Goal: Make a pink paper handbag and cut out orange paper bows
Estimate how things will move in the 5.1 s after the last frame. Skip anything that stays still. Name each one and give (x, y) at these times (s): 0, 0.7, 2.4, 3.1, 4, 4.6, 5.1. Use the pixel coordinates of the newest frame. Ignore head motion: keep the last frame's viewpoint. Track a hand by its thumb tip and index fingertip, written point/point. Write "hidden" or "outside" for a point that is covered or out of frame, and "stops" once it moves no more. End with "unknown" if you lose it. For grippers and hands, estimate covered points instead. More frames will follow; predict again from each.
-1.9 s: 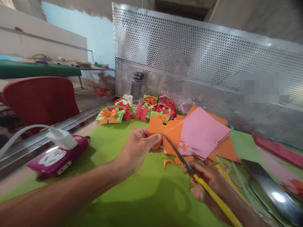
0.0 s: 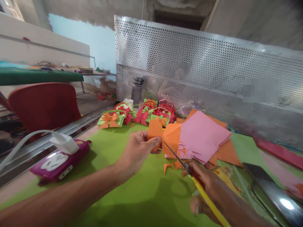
orange paper bow: (163, 136) (166, 143) (178, 160) (176, 157) (156, 123) (157, 125) (151, 116)
yellow-handled scissors: (190, 172) (213, 151) (205, 155) (201, 156) (188, 165) (187, 167) (191, 160)
left hand: (164, 140)/(165, 141) (166, 145)/(166, 147) (179, 164)/(174, 169) (176, 159)/(176, 161) (157, 127)/(156, 127) (157, 128)/(157, 129) (150, 120)/(150, 120)
right hand: (182, 202)/(184, 177) (196, 159)/(199, 150) (184, 162)/(184, 143) (183, 160)/(182, 143) (181, 177)/(176, 170) (181, 181)/(175, 171) (188, 168)/(180, 165)

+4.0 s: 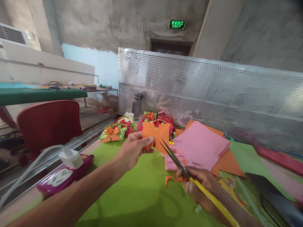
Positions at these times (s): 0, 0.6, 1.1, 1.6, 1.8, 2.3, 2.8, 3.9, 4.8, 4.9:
orange paper bow: (156, 135) (157, 137) (151, 129) (155, 135) (156, 136) (156, 137) (158, 139) (155, 135) (158, 141) (159, 141)
left hand: (156, 138)/(156, 138) (157, 140)/(157, 140) (150, 132)/(150, 133) (155, 137)/(154, 139) (156, 139)/(156, 140) (157, 140)/(157, 139) (159, 142)/(158, 142) (155, 138)/(155, 139) (160, 143)/(160, 144) (160, 144)/(160, 145)
right hand: (181, 186)/(177, 181) (181, 190)/(177, 182) (186, 177)/(181, 175) (184, 186)/(177, 182) (184, 187)/(177, 183) (182, 184)/(177, 182) (180, 186)/(175, 184) (183, 182)/(176, 183) (179, 188)/(175, 185) (179, 187)/(176, 185)

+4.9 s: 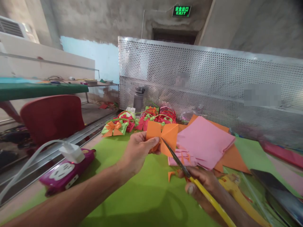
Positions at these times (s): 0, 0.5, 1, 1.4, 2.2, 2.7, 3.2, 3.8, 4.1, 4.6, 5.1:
orange paper bow: (161, 136) (162, 137) (162, 138) (162, 138) (161, 136) (153, 126) (160, 142) (162, 152) (163, 156) (166, 163) (165, 165)
yellow-handled scissors: (188, 175) (189, 175) (189, 175) (189, 175) (187, 172) (187, 171) (211, 177) (215, 184) (212, 183) (206, 184) (206, 187)
left hand: (163, 139)/(163, 140) (163, 140)/(162, 143) (163, 141)/(162, 143) (163, 140)/(162, 142) (162, 139)/(161, 139) (153, 129)/(153, 127) (155, 143)/(155, 145) (159, 153)/(160, 155) (160, 157)/(159, 159) (161, 163)/(161, 163) (160, 165)/(160, 166)
right hand: (183, 184)/(179, 181) (183, 185)/(180, 182) (183, 184)/(180, 180) (181, 183)/(180, 182) (181, 185)/(180, 178) (181, 198)/(183, 180) (207, 208)/(198, 170) (212, 213)/(210, 187) (209, 213)/(204, 183) (208, 212)/(200, 192) (209, 207)/(202, 198)

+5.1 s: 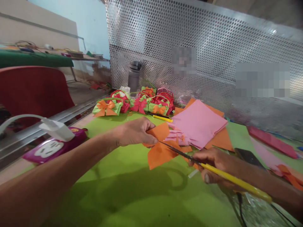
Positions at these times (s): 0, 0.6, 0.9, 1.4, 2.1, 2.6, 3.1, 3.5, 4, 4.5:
orange paper bow: (160, 144) (159, 144) (160, 144) (160, 143) (160, 144) (160, 144) (161, 139) (160, 130) (160, 126) (162, 126)
yellow-handled scissors: (198, 163) (198, 164) (197, 164) (197, 164) (198, 164) (197, 164) (195, 158) (202, 149) (204, 153) hidden
left hand: (155, 144)/(155, 145) (155, 145)/(156, 145) (155, 144)/(155, 145) (155, 143)/(152, 145) (157, 144)/(154, 146) (156, 144)/(155, 146) (155, 140)/(154, 141) (158, 133)/(157, 133) (160, 127)/(159, 126) (162, 129)/(161, 127)
right hand: (200, 179)/(192, 171) (200, 185)/(194, 175) (198, 184)/(195, 175) (195, 183)/(194, 174) (196, 185)/(197, 177) (195, 185)/(198, 178) (196, 182)/(187, 161) (204, 173)/(192, 151) (199, 156)/(196, 159) unknown

